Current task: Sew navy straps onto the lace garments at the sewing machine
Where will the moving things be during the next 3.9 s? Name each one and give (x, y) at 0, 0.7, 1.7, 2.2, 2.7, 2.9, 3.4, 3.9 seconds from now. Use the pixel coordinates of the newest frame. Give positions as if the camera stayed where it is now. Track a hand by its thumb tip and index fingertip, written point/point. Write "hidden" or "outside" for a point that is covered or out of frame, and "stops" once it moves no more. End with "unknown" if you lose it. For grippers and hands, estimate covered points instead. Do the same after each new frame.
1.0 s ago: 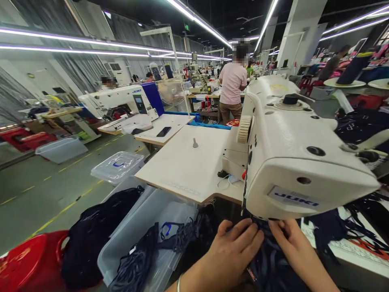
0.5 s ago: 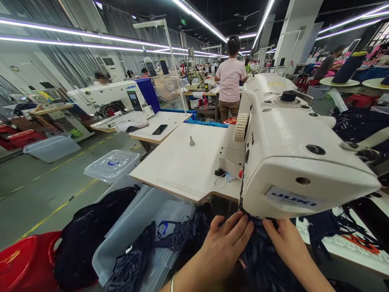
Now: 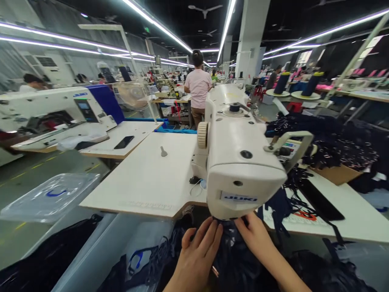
navy lace garment: (232, 258) (242, 253) (245, 257) (246, 262) (242, 264) stops
navy strap: hidden (279, 208) (270, 199) (296, 208) (245, 221) (244, 222) hidden hidden
left hand: (218, 250)/(224, 228) (212, 246)/(229, 227) (241, 245)/(229, 225) (237, 247)/(237, 237) (231, 259)/(237, 247) (228, 259)/(238, 248) (228, 258)/(237, 245) (235, 253)/(237, 239)
right hand: (237, 214)/(234, 214) (276, 202)/(282, 207) (280, 184)/(281, 188) (288, 201)/(285, 200) (238, 218)/(240, 221) (236, 217)/(237, 217) (234, 216)/(234, 209) (236, 216)/(234, 205)

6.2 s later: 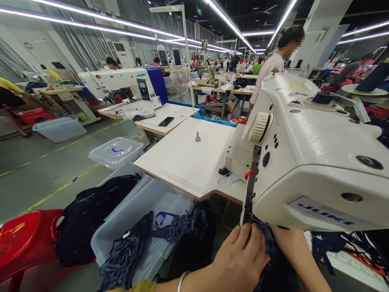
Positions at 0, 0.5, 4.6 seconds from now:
navy lace garment: (274, 263) (274, 264) (256, 279)
left hand: (269, 259)/(263, 232) (270, 256)/(267, 234) (250, 279)/(262, 285)
right hand: (260, 210)/(259, 201) (266, 214)/(263, 210) (265, 259)/(261, 264)

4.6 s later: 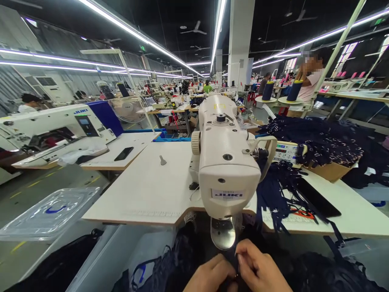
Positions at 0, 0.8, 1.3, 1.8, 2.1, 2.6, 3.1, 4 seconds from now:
navy lace garment: (231, 280) (231, 289) outside outside outside (228, 270) (237, 263) (239, 259)
navy strap: (238, 266) (237, 250) (259, 265) (262, 275) (260, 265) (236, 237) (232, 225) (233, 226)
left hand: (227, 283)/(236, 282) (232, 264)/(224, 262) (234, 270)/(236, 262) (236, 279)/(239, 268) (233, 283)/(241, 266) (221, 248)/(220, 238) (227, 258)/(233, 242) (228, 255)/(233, 239)
right hand: (234, 255)/(234, 262) (242, 268)/(234, 258) (243, 262)/(240, 265) (246, 267)/(243, 273) (245, 266)/(242, 268) (232, 239)/(230, 238) (229, 224)/(229, 215) (232, 215)/(229, 212)

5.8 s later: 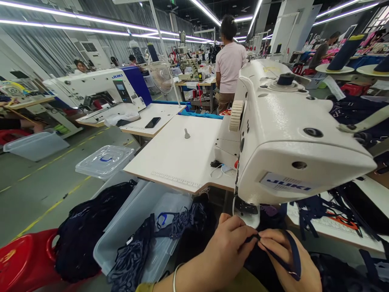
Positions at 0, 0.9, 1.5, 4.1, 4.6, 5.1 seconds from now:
navy lace garment: (257, 264) (259, 245) (263, 243) (258, 233) (254, 235) (246, 257)
navy strap: (291, 258) (256, 213) hidden hidden hidden hidden
left hand: (256, 236)/(259, 236) (246, 234)/(256, 226) (255, 230)/(254, 212) (254, 245)/(244, 242) (257, 245)/(250, 244) (253, 250)/(250, 239)
right hand: (264, 243)/(261, 244) (259, 206)/(258, 201) (254, 193)/(248, 195) unknown

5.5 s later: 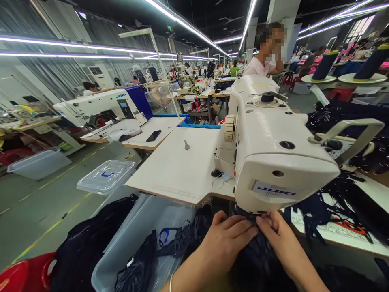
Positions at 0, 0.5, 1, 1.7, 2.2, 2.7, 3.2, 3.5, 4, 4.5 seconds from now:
navy lace garment: (258, 258) (264, 254) (266, 253) (264, 253) (266, 249) (261, 247) (261, 246) (261, 246) (260, 244) (264, 248)
left hand: (246, 239)/(259, 232) (246, 229)/(252, 218) (247, 229)/(252, 217) (245, 230)/(251, 217) (258, 246)/(256, 219) (255, 247)/(256, 223) (253, 240)/(255, 219) (254, 242)/(255, 219) (246, 237)/(251, 217) (253, 245)/(253, 219)
right hand: (256, 215)/(256, 216) (259, 206)/(253, 203) (259, 206)/(251, 201) (258, 207)/(251, 203) (260, 206)/(256, 208) (260, 212)/(261, 215) (259, 209)/(258, 205) (260, 210)/(258, 204) (264, 206)/(253, 203) (269, 220)/(262, 226)

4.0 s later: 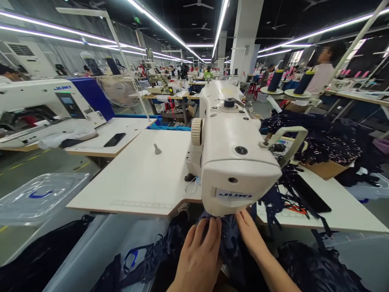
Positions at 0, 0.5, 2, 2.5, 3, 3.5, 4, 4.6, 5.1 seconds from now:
navy lace garment: (231, 247) (235, 251) (225, 257) (221, 268) (222, 263) (226, 266) (226, 265) stops
navy strap: hidden hidden (244, 214) (239, 219) (238, 217) (232, 219) (233, 218) (230, 218) hidden
left hand: (218, 243)/(221, 221) (224, 250)/(224, 223) (227, 245)/(231, 238) (230, 246)/(232, 239) (221, 239)/(225, 235) (229, 244)/(232, 234) (226, 242)/(232, 233) (227, 247)/(231, 232) (228, 246)/(230, 231)
right hand: (233, 207)/(225, 205) (239, 220)/(233, 227) (240, 212)/(241, 217) (231, 223)/(228, 223) (233, 218)/(236, 225) (229, 215)/(230, 221) (229, 214)/(229, 213) (227, 212)/(227, 211) (227, 212)/(231, 218)

